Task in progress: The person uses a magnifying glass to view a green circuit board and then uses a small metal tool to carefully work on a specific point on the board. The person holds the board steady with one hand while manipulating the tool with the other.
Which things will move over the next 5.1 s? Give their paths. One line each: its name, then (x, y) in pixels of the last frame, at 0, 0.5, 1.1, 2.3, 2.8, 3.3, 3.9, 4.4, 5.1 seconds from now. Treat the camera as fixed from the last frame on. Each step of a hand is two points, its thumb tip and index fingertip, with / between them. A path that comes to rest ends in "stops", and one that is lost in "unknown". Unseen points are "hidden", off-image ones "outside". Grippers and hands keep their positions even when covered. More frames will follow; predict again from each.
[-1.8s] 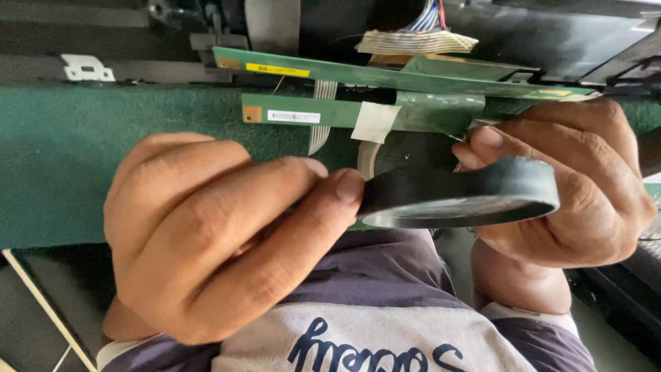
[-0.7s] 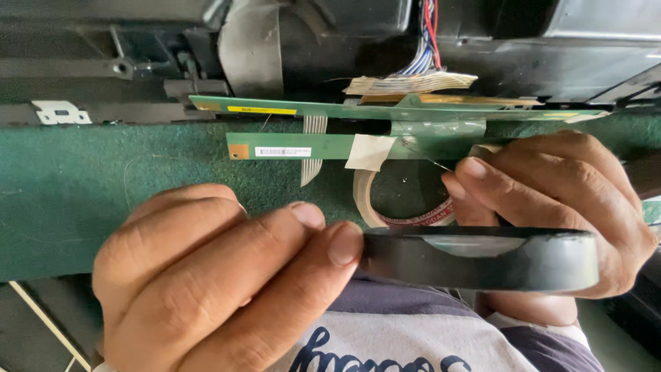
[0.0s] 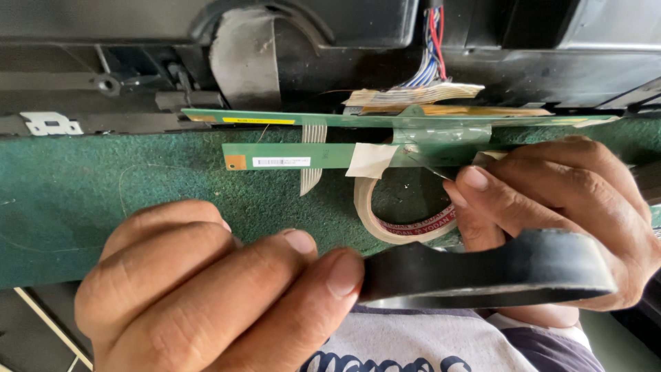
black-rimmed magnifying glass: (485, 274) (488, 276) (485, 288) (479, 284) (480, 285) (479, 286) (477, 285) (478, 288) (481, 291)
small metal blade: (440, 175) (437, 177) (432, 176) (427, 174) (426, 173) (423, 173) (423, 179) (430, 180) (429, 182)
left hand: (339, 244)/(345, 260) (340, 251)/(329, 270) (332, 263)/(310, 269) (329, 265)/(322, 272) (331, 263)/(321, 270) (330, 262)/(324, 269) (333, 262)/(331, 268) (331, 263)/(329, 270) (324, 261)/(326, 268)
right hand: (462, 179)/(474, 168) (465, 166)/(472, 169) (450, 176)/(464, 175) (447, 179)/(456, 174) (450, 181)/(454, 175) (443, 183)/(451, 174) (453, 187)/(452, 179) (449, 186)/(457, 180) (447, 185)/(456, 184)

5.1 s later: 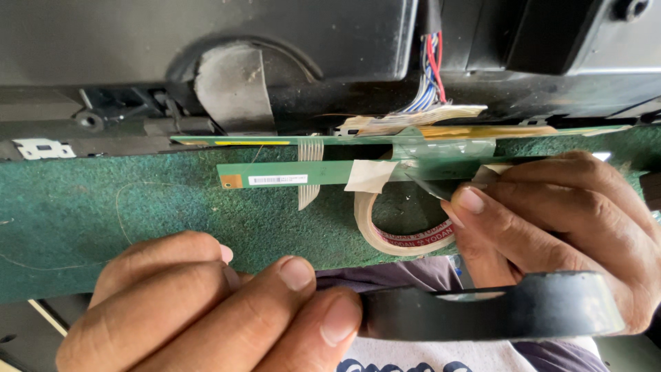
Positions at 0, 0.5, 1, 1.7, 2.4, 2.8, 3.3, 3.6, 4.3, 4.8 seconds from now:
black-rimmed magnifying glass: (492, 311) (492, 312) (491, 312) (491, 312) (492, 312) (495, 316) (493, 347) (501, 368) outside (535, 333)
small metal blade: (435, 189) (434, 190) (434, 189) (432, 188) (432, 187) (432, 202) (656, 268) (628, 257) (544, 222) (473, 192)
left hand: (325, 276)/(327, 284) (329, 278)/(335, 285) (331, 278)/(337, 285) (330, 279)/(340, 286) (325, 281)/(338, 287) (329, 279)/(343, 288) (306, 306)/(323, 332) (336, 327)/(328, 365) outside (354, 273)/(375, 321)
right hand: (454, 192)/(464, 192) (453, 192)/(463, 190) (451, 192)/(462, 190) (454, 196)/(462, 190) (454, 194)/(462, 191) (456, 211)/(463, 201) outside (639, 288)/outside (623, 362)/(643, 243) (472, 193)/(501, 191)

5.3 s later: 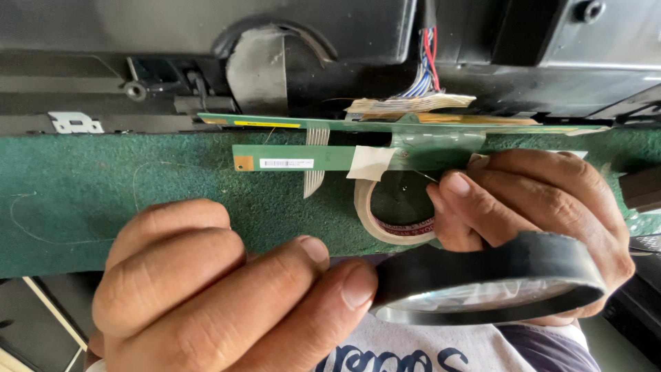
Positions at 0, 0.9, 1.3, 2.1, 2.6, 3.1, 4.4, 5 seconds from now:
left hand: (356, 250)/(356, 266) (366, 248)/(336, 260) (363, 249)/(333, 259) (362, 248)/(324, 262) (362, 249)/(323, 264) (358, 244)/(355, 262) (358, 247)/(324, 260) (355, 246)/(325, 264)

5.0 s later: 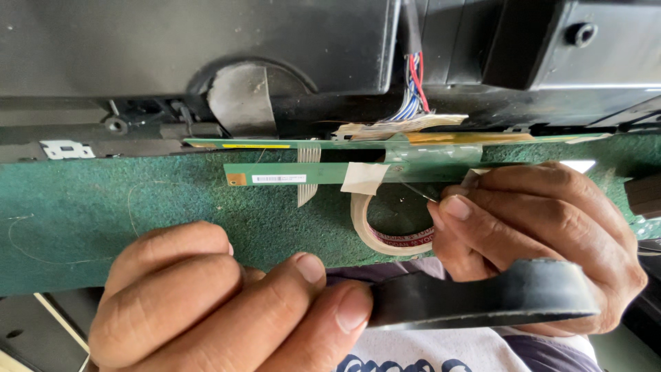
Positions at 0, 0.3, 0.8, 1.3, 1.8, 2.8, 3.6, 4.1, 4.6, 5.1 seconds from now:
left hand: (350, 265)/(320, 284) (350, 267)/(314, 287) (353, 268)/(315, 281) (359, 277)/(315, 284) stops

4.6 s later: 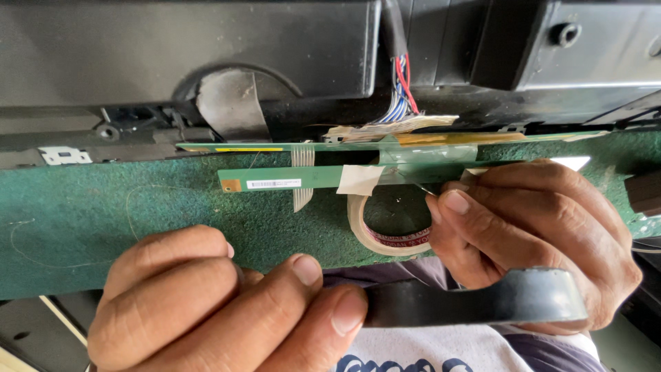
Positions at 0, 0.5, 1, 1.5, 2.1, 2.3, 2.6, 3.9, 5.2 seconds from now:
black-rimmed magnifying glass: (475, 303) (475, 303) (474, 303) (473, 303) (474, 302) (473, 301) (472, 297) (472, 295) outside
small metal blade: (426, 189) (424, 188) (423, 187) (424, 189) (422, 186) (421, 185) (420, 184) (421, 187) (641, 362)
left hand: (350, 273)/(309, 279) (351, 271)/(308, 283) (345, 268)/(306, 284) (351, 274)/(309, 280) (345, 269)/(309, 281) (346, 274)/(311, 280) (347, 275)/(312, 277) (347, 271)/(308, 270) outside
right hand: (434, 205)/(450, 199) (438, 202)/(448, 199) (442, 200)/(448, 199) (438, 202)/(449, 200) (442, 203)/(447, 199) (443, 202)/(446, 197) (442, 202)/(444, 196) (437, 200)/(446, 198) (645, 367)/outside

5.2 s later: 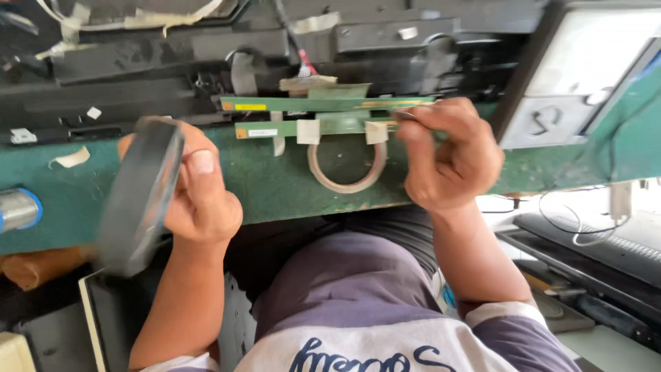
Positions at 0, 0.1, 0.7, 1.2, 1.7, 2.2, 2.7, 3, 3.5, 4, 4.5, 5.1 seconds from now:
black-rimmed magnifying glass: (139, 196) (97, 260) (238, 268) (297, 256) (316, 217) (312, 196) (311, 186) (310, 184) stops
small metal blade: (405, 115) (401, 118) (420, 192) (393, 146) (341, 128) (342, 128) (344, 129) stops
left hand: (207, 151)/(192, 164) (252, 171)/(209, 190) (338, 186)/(304, 209) (295, 186)/(291, 155) (319, 164)/(315, 131) (316, 158)/(313, 121) (317, 154)/(314, 122) (318, 150)/(314, 120) (317, 150)/(313, 120) (312, 152)/(313, 122) stops
right hand: (410, 119)/(421, 116) (412, 133)/(420, 125) (426, 204)/(431, 186) (398, 148)/(404, 143) (350, 132)/(356, 129) (350, 129)/(359, 129) (350, 131)/(356, 128) (349, 131)/(355, 128) (351, 133)/(356, 128) stops

